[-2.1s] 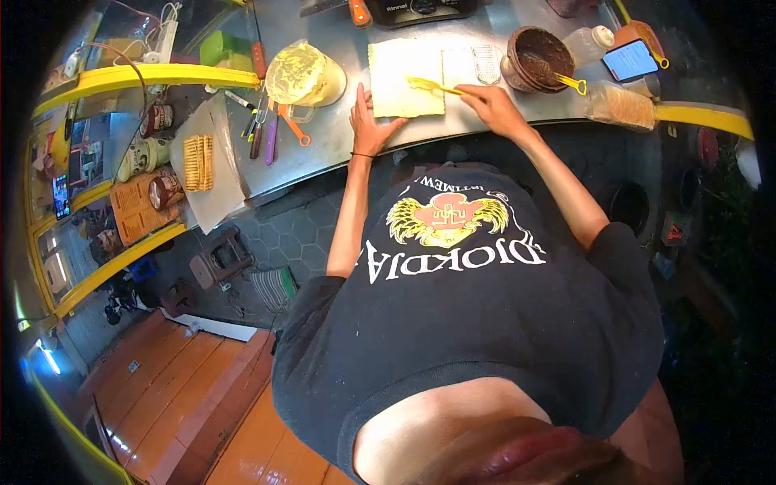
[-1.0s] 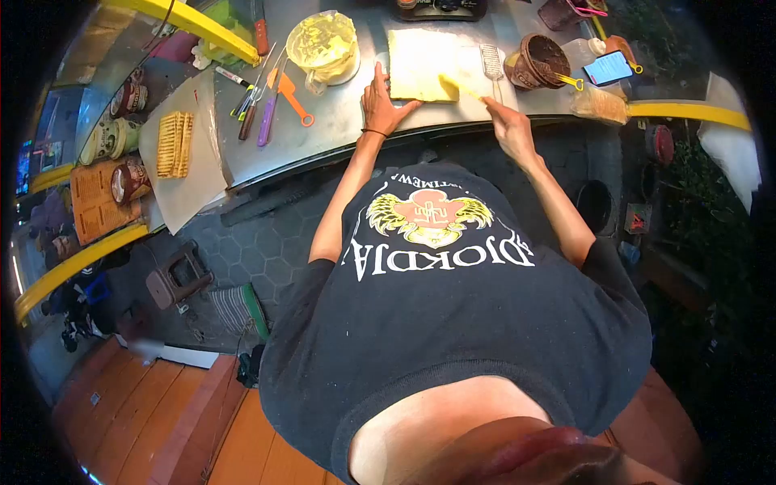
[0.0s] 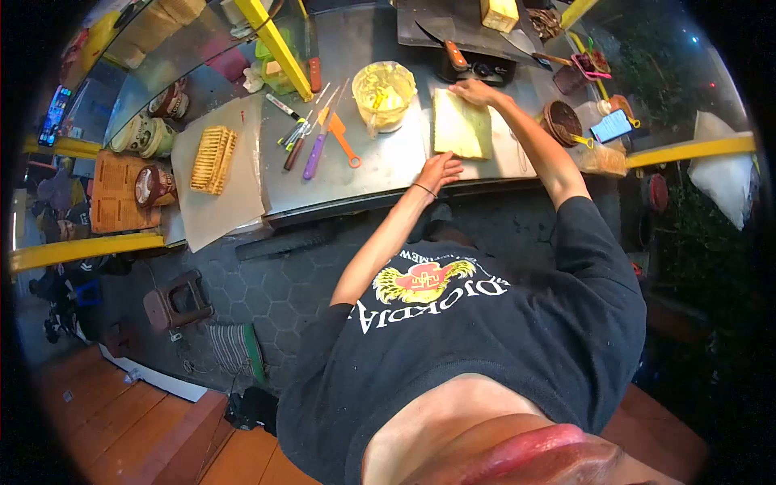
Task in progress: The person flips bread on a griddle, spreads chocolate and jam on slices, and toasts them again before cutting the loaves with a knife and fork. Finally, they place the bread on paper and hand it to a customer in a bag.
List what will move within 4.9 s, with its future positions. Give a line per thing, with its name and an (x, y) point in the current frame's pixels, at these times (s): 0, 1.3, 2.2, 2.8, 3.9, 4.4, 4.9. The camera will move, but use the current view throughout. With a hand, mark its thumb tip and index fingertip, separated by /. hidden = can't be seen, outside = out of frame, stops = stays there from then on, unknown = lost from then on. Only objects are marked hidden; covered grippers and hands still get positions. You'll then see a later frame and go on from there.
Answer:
white split bread loaf: (462, 124) outside outside outside (451, 1) stops
toasted ridged bread loaf: (498, 12) (498, 12) (498, 12) (498, 12) outside stops
metal scraper with brown wooden handle: (447, 46) (447, 46) outside (493, 1) outside (444, 14) (447, 33)
metal scraper with dark handle: (531, 53) hidden (541, 49) (552, 21) (545, 18) (512, 47) (512, 47)
left hand: (447, 148)/(454, 153) (458, 99)/(458, 108) (481, 8)/(474, 21) (497, 10)/(486, 18) (448, 7)/(444, 22) (458, 100)/(462, 108) (388, 120)/(355, 111)
right hand: (448, 85)/(456, 90) outside (555, 50)/(550, 53) (558, 17)/(556, 19) (556, 23)/(553, 20) (480, 41)/(468, 28) (377, 75)/(377, 67)

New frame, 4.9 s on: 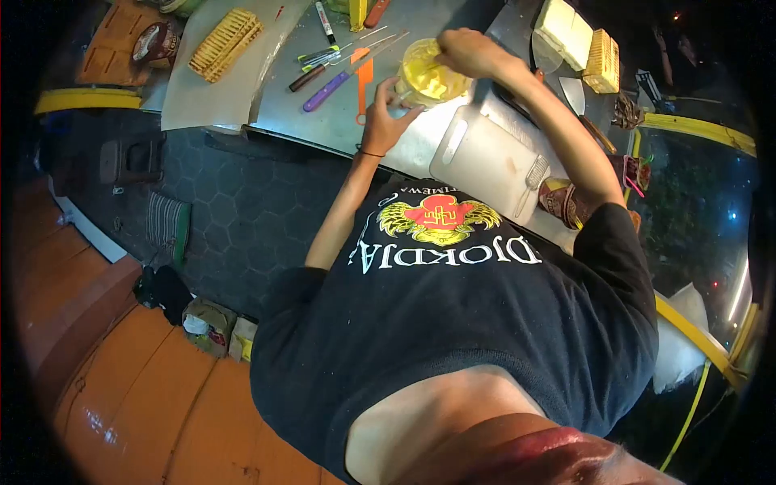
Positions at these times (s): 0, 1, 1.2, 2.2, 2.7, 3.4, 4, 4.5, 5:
yellow plastic spatula: (434, 70) (448, 84) (482, 64) (587, 58) (588, 68) (595, 69) (595, 74) (543, 40) (582, 33)
white split bread loaf: (564, 33) (564, 33) (564, 33) (557, 34) (552, 41) (549, 40) (549, 42) (541, 35) (542, 37)
metal scraper with brown wooden handle: (541, 70) (541, 70) (543, 71) (554, 73) (549, 69) (551, 73) (548, 72) (542, 51) (542, 49)
left hand: (422, 105)/(396, 76) (426, 108)/(396, 69) (422, 103)/(397, 70) (540, 85)/(524, 96) (541, 89)/(517, 90) (539, 89)/(516, 96) (537, 86)/(516, 97) (531, 61)/(510, 70) (535, 62)/(514, 72)
right hand: (443, 57)/(448, 48) (467, 77)/(459, 83) (527, 69)/(515, 71) (605, 70)/(602, 60) (601, 85)/(598, 75) (597, 84)/(596, 78) (598, 95)/(597, 86) (568, 60)/(563, 49) (589, 56)/(585, 47)

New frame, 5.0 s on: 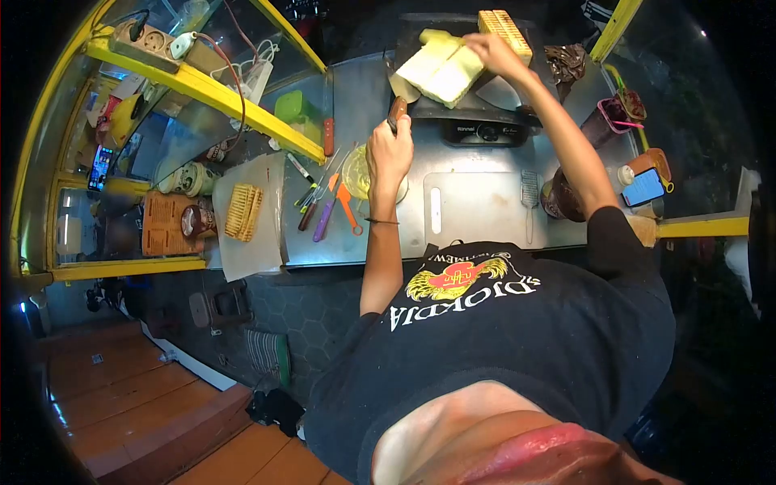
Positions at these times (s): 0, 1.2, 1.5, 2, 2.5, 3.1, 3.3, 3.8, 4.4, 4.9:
yellow plastic spatula: (449, 40) (449, 31) (449, 29) (392, 131) (386, 143) stops
white split bread loaf: (441, 69) (446, 66) (447, 64) (453, 44) stops
toasted ridged bread loaf: (506, 34) (506, 34) (506, 34) (506, 34) (506, 34) (506, 34) (504, 42) (511, 55) (517, 57) (518, 60)
metal scraper with brown wooden handle: (401, 99) (409, 110) (419, 109) (447, 125) (456, 82) (480, 41) (495, 48) (502, 55) (491, 59) (493, 66)
metal scraper with dark handle: (514, 104) (514, 104) (514, 104) (517, 104) (520, 104) (550, 84) (535, 73) (536, 79) (540, 71) (543, 78)
left hand: (405, 114)/(404, 134) (408, 127)/(416, 147) (421, 126)/(426, 146) (453, 134)/(459, 148) (455, 96)/(460, 113) (476, 55)/(471, 70) (492, 69)/(479, 76) (496, 73)/(481, 81) (479, 66)/(468, 80) (477, 75)/(468, 89)
right hand: (464, 55)/(459, 49) (467, 44)/(459, 39) (463, 41)/(460, 40) (399, 123)/(394, 116) (524, 120)/(540, 112) (555, 87)/(552, 86) (543, 86)/(544, 77) (548, 71)/(543, 75) (557, 77)/(554, 80) (562, 74)/(556, 77)

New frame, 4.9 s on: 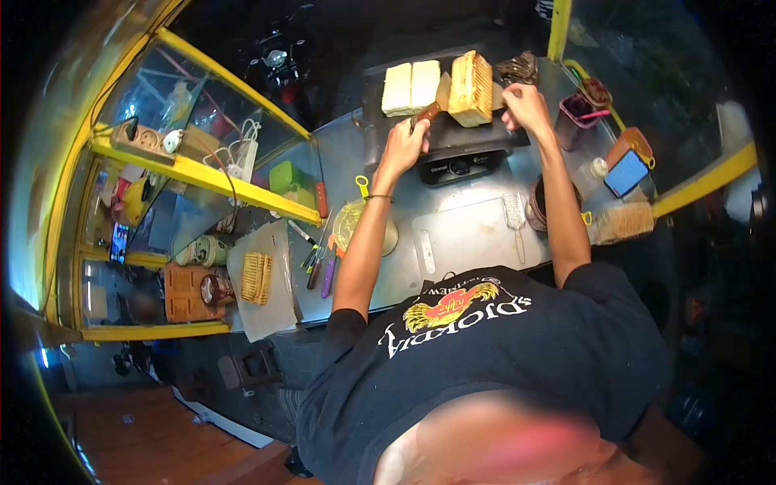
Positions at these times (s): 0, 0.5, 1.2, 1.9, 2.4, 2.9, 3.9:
white split bread loaf: (411, 87) (411, 87) (411, 87) (423, 88) (436, 85) stops
toasted ridged bread loaf: (470, 89) (469, 101) (374, 142) stops
metal scraper with brown wooden handle: (436, 105) (439, 112) (332, 169) (393, 107) (411, 144) (406, 175) hidden
metal scraper with dark handle: (501, 97) (504, 116) (447, 111) (474, 65) (518, 112) (518, 112) hidden
long knife with purple handle: (331, 259) (331, 259) (331, 259) (331, 259) (331, 259) (331, 259) (304, 295)
two-pronged fork with dark handle: (319, 263) (319, 263) (319, 263) (319, 263) (319, 263) (319, 263) (236, 295)
left hand: (425, 118)/(423, 132) (438, 129)/(432, 140) (339, 187)/(341, 202) (402, 112)/(394, 123) (410, 147)/(423, 153) (348, 281)/(351, 281) (236, 305)/(236, 296)
right hand: (506, 90)/(504, 95) (513, 98)/(506, 103) (446, 93)/(443, 101) (488, 73)/(475, 64) (520, 100)/(520, 104) (457, 163)/(449, 153) (295, 311)/(296, 309)

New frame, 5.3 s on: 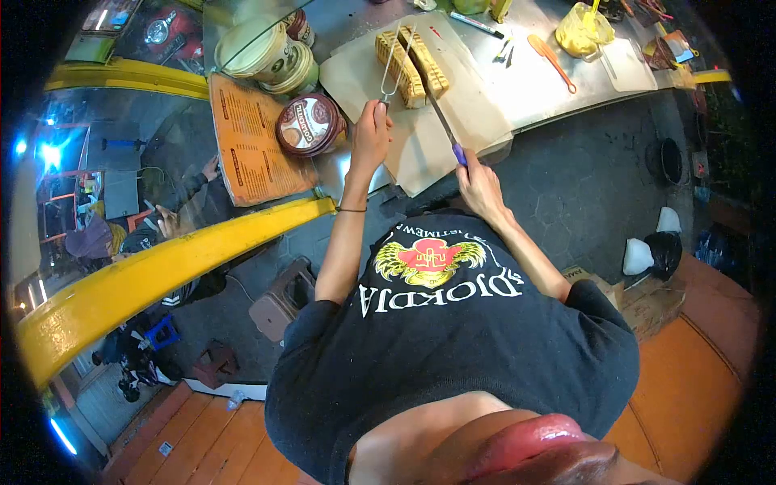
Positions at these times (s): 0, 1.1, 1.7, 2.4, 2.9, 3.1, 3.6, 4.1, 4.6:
long knife with purple handle: (447, 131) (429, 108) (462, 151) (477, 117) (515, 107) (505, 93) (485, 89) (449, 75) (434, 87)
two-pronged fork with dark handle: (386, 96) (384, 100) (379, 99) (383, 111) (440, 93) (451, 98) (443, 105) (412, 97) (402, 70)
left hand: (384, 102)/(389, 108) (385, 103)/(381, 109) (378, 102)/(374, 108) (379, 116)/(392, 115) (449, 111)/(433, 99) (462, 117)/(446, 107) (463, 120)/(440, 113) (434, 106)/(413, 97) (424, 85)/(407, 66)
right hand: (460, 160)/(461, 147) (445, 135)/(444, 119) (473, 174)/(470, 153) (505, 139)/(496, 119) (547, 125)/(534, 119) (533, 104)/(519, 104) (521, 105)/(508, 91) (476, 87)/(470, 75) (450, 98)/(440, 92)

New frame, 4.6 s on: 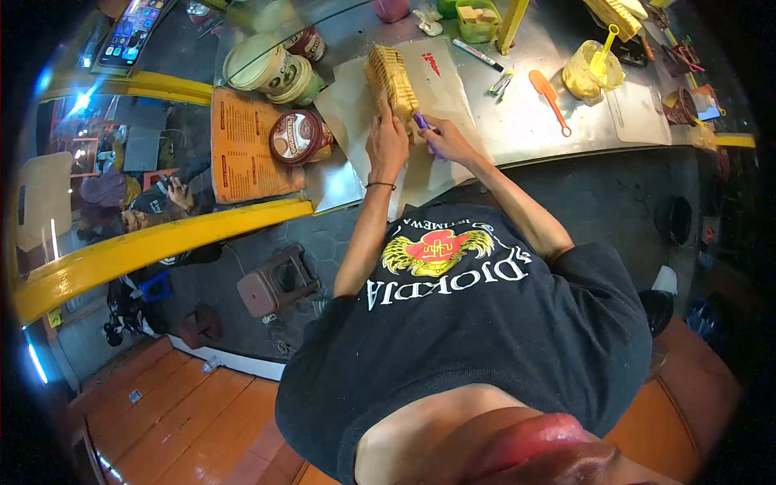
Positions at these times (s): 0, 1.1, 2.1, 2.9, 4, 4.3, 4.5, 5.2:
toasted ridged bread loaf: (392, 81) (380, 82) (389, 71) (380, 77) (366, 82) stops
long knife with purple handle: (416, 115) (449, 92) (494, 147) (454, 127) (407, 89) (425, 111) (409, 93) (458, 134)
two-pronged fork with dark handle: (380, 99) (387, 144) (352, 43) (372, 47) (371, 36) (369, 38) (369, 40) (356, 39)
left hand: (397, 116)/(385, 96) (403, 155)/(382, 145) (367, 18)/(359, 41) (385, 26)/(378, 44) (382, 19)/(380, 40) (382, 23)/(379, 43) (381, 22)/(378, 41) (371, 24)/(365, 43)
right hand: (423, 129)/(417, 122) (475, 111)/(467, 99) (514, 180)/(510, 163) (477, 157)/(472, 137) (420, 106)/(417, 91) (439, 131)/(435, 113) (423, 110)/(419, 93) (482, 165)/(474, 142)

